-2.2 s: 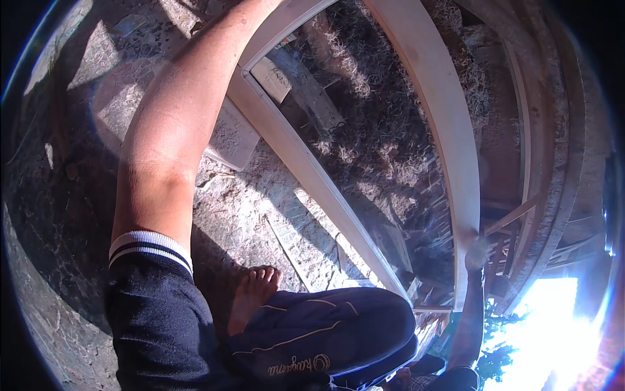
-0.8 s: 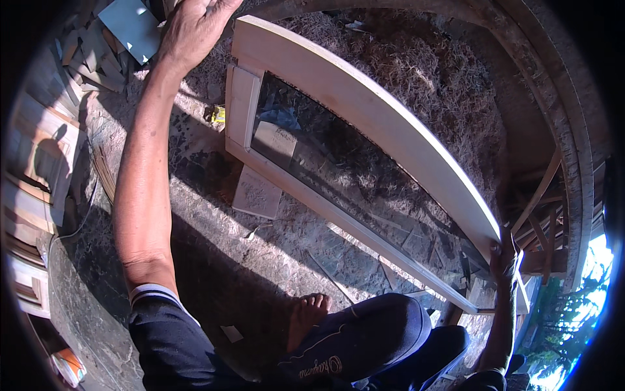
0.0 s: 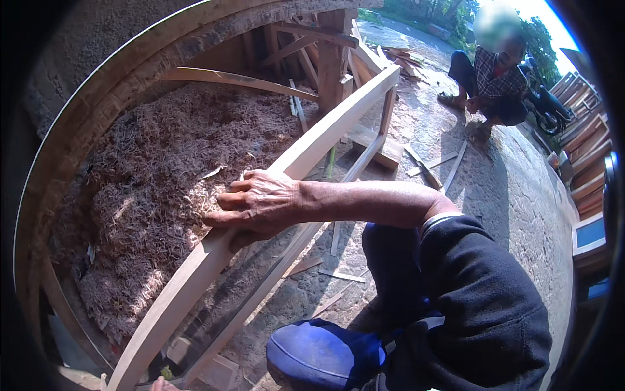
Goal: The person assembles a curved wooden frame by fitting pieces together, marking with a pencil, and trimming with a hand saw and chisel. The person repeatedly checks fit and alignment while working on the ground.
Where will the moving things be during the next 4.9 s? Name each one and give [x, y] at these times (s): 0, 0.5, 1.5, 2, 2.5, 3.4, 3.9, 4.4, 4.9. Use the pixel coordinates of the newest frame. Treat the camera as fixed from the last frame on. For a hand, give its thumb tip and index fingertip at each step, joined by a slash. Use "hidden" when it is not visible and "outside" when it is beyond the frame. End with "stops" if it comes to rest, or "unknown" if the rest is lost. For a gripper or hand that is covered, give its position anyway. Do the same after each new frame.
curved wooden frame with glass pane: [259, 220] [302, 183] [242, 159] [355, 43] [259, 86] [299, 150] [282, 171] [274, 210] [290, 182]
left hand: [166, 377]/[161, 375] [278, 267]/[285, 255] [125, 342]/[114, 323] unknown
right hand: [240, 251]/[214, 221] [304, 203]/[265, 178] [316, 89]/outside [328, 99]/[387, 26] [299, 189]/[312, 163] [264, 265]/[267, 262] [253, 275]/[258, 271] [262, 275]/[262, 271] [304, 234]/[307, 238]

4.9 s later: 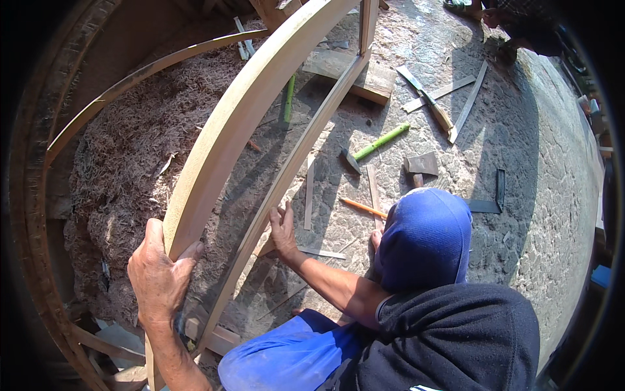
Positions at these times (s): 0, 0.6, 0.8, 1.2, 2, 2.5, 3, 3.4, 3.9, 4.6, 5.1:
curved wooden frame with glass pane: [229, 166] [234, 127] [239, 115] [235, 114] [238, 111] [234, 115] [232, 116] [231, 118] [231, 121] [226, 109] [227, 112]
left hand: [195, 250]/[168, 227] [182, 240]/[177, 213] [184, 241]/[177, 217] [190, 246]/[176, 224] [189, 255]/[174, 236] [190, 253]/[176, 234] [190, 249]/[175, 231] [190, 252]/[174, 233] [191, 249]/[176, 232] [184, 256]/[168, 233] [181, 257]/[169, 235]
right hand: [271, 210]/[283, 204] [322, 88]/[331, 100] [317, 115]/[334, 130] [299, 144]/[297, 142] [301, 142]/[294, 145] [299, 140]/[292, 144] [302, 138]/[296, 143] [308, 126]/[304, 132] stops

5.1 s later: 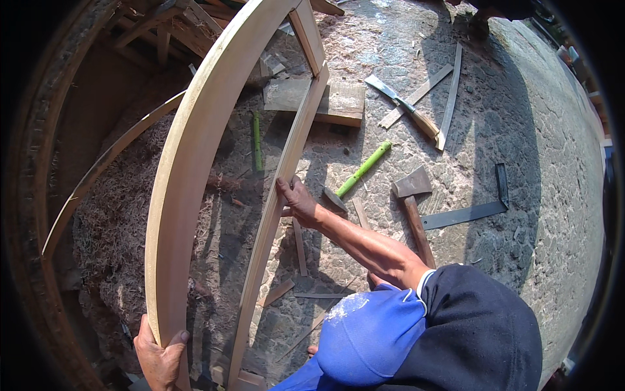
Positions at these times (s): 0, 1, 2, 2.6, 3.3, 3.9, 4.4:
curved wooden frame with glass pane: [190, 186] [197, 192] [193, 339] [199, 353] [198, 348] [195, 268] [204, 200]
left hand: [182, 337]/[167, 318] [185, 330]/[170, 312] [236, 352]/[240, 351] [238, 366]/[241, 343] [238, 367]/[240, 345] [191, 380]/[167, 379] [181, 297]/[169, 269]
right hand: [279, 177]/[278, 178] [397, 199]/[406, 182] [183, 266]/[149, 253] [189, 332]/[166, 320] [195, 340]/[168, 327] [191, 359]/[164, 350] [405, 213]/[414, 198]

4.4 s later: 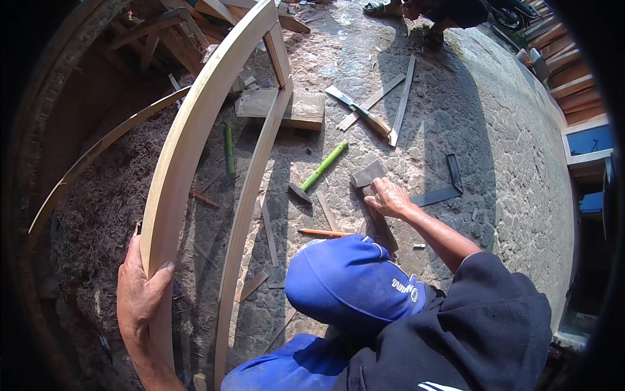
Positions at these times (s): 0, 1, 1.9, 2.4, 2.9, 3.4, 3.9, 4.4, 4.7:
curved wooden frame with glass pane: [190, 181] [198, 157] [193, 164] [193, 165] [197, 157] [199, 138] [198, 134] [197, 136] [197, 139]
hatchet with wooden handle: [371, 184] [331, 34] [259, 5] [258, 2] [259, 3] [314, 45] [296, 53] [297, 33] [288, 32]
left hand: [166, 272]/[155, 247] [169, 284]/[157, 268] [172, 284]/[160, 267] [173, 285]/[160, 266] [174, 285]/[161, 269] [171, 290]/[159, 272] [171, 298]/[156, 282] stops
right hand: [364, 203]/[372, 189] [331, 62]/[334, 43] [277, 19]/[281, 8] [278, 21]/[282, 8] [278, 22]/[283, 10] [319, 63]/[321, 59] [307, 69]/[303, 68] [302, 55]/[301, 50] [300, 50]/[297, 44]

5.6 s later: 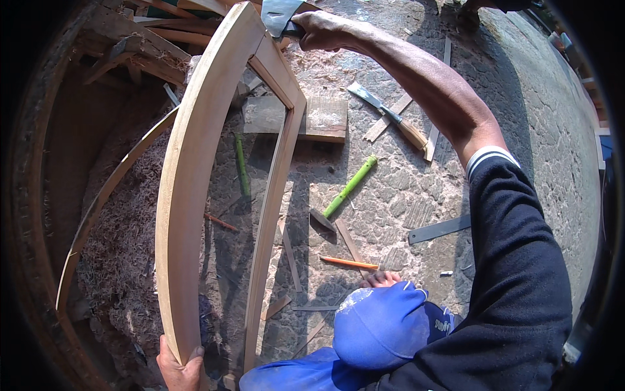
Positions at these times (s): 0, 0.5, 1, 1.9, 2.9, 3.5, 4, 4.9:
curved wooden frame with glass pane: [197, 181] [198, 182] [199, 175] [197, 315] outside outside stops
hatchet with wooden handle: [283, 19] [292, 30] [307, 60] [361, 123] [127, 369] outside outside outside
left hand: [198, 350]/[184, 335] [199, 351]/[185, 336] [200, 352]/[186, 338] [205, 335]/[185, 321] [191, 390]/[192, 390] outside outside outside
right hand: [305, 40]/[299, 33] [313, 55]/[307, 48] [328, 79]/[322, 78] [344, 134]/[338, 112] [166, 371]/[144, 359] outside outside outside

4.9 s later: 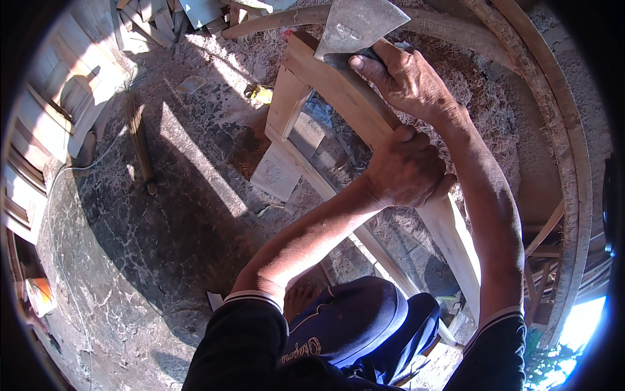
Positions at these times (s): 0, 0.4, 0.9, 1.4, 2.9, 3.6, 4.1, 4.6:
curved wooden frame with glass pane: [386, 166] [384, 166] [385, 168] [382, 167] [385, 172] [390, 183] [398, 181] [391, 167]
hatchet with wooden handle: [357, 35] [347, 32] [349, 26] [354, 12] [343, 31] [494, 66] [460, 116] outside
left hand: [453, 176]/[425, 178] [452, 177]/[424, 179] [450, 177]/[422, 180] [449, 177]/[422, 180] [447, 177]/[422, 178] [452, 152]/[436, 117] [445, 153]/[439, 128] [385, 9]/[375, 8]
right hand: [352, 57]/[370, 53] [344, 57]/[361, 53] [344, 51]/[361, 49] [344, 46]/[359, 45] [342, 53]/[355, 45] [440, 83]/[442, 76] [416, 162]/[431, 96] [405, 178]/[416, 133]

